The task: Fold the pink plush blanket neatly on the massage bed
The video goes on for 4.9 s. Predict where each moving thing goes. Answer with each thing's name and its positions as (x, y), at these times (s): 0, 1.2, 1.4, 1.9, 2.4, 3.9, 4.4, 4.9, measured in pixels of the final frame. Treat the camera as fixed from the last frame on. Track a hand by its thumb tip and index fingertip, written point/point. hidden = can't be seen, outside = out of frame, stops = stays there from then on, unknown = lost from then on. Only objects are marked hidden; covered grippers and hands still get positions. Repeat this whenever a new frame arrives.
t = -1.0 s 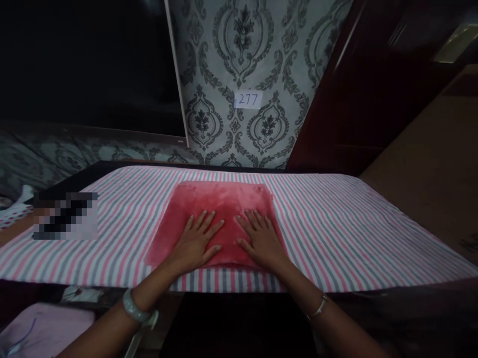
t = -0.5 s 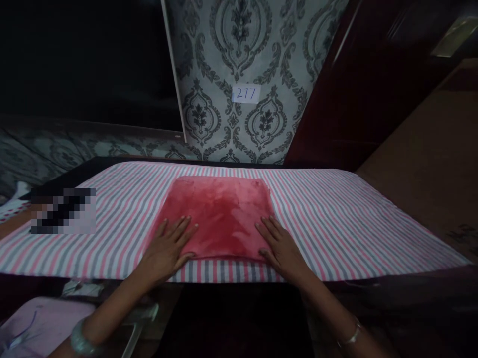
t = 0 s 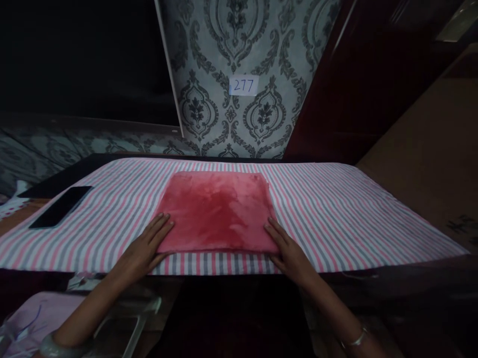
folded pink plush blanket: (217, 210) (222, 222) (225, 221) (225, 225) (225, 221) (213, 220) (214, 213) (219, 219)
right hand: (271, 250)/(266, 225) (263, 173)/(263, 181) (263, 169)/(260, 181) (266, 176)/(265, 183) (263, 171)/(266, 177) (290, 233)/(287, 225) (288, 257)/(290, 253) (295, 259)/(293, 255)

